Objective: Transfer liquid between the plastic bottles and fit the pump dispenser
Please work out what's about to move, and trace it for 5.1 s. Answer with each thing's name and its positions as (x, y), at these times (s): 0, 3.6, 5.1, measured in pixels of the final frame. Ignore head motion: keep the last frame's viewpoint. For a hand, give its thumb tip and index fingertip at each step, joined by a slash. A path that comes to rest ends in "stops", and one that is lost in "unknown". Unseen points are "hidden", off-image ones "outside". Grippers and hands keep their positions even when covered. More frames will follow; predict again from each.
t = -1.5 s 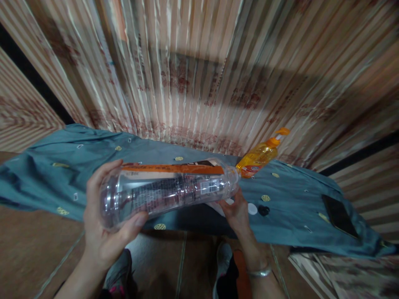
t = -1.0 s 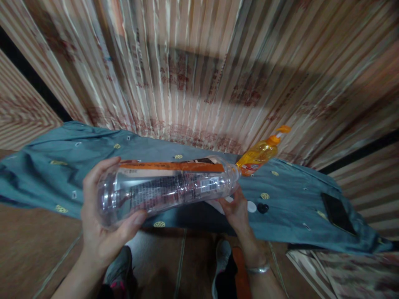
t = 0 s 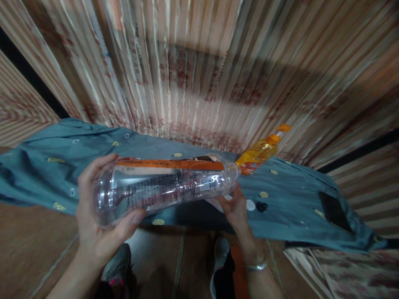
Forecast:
large clear plastic bottle with orange label: (163, 185) (164, 171) (153, 171)
small clear plastic bottle with pink label: (231, 177) (230, 179) (221, 179)
left hand: (140, 207)/(114, 154) (131, 173)/(137, 163) (139, 184)/(118, 150)

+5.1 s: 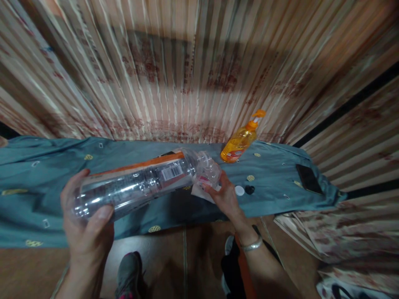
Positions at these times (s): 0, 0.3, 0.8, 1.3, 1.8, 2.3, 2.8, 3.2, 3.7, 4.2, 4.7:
large clear plastic bottle with orange label: (134, 184) (135, 185) (139, 190) (127, 188) (137, 191) (135, 194) (134, 195) (132, 197) (130, 201) stops
left hand: (120, 203)/(86, 171) (121, 204)/(88, 171) (125, 208)/(87, 169) (113, 212)/(64, 171) (118, 216)/(79, 173) (116, 218)/(74, 172) (126, 218)/(71, 172) (119, 221)/(77, 176) (119, 226)/(74, 179) stops

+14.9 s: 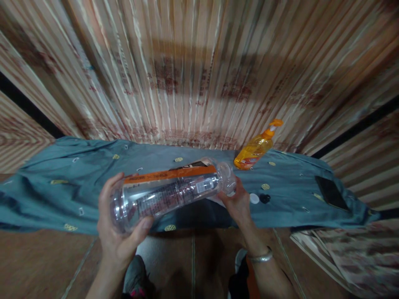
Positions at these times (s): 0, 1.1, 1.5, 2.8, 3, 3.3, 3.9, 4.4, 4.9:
large clear plastic bottle with orange label: (166, 193) (168, 195) (161, 197) (158, 196) stops
left hand: (154, 213)/(121, 172) (155, 214)/(123, 174) (147, 217)/(113, 174) (141, 217)/(109, 174) (144, 217)/(106, 174) (146, 215)/(108, 172) (142, 217)/(107, 175) stops

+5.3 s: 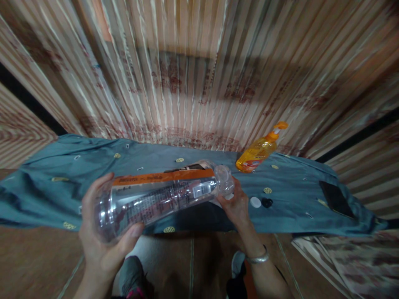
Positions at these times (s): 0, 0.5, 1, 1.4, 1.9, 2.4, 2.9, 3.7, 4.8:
left hand: (137, 217)/(108, 172) (141, 218)/(108, 173) stops

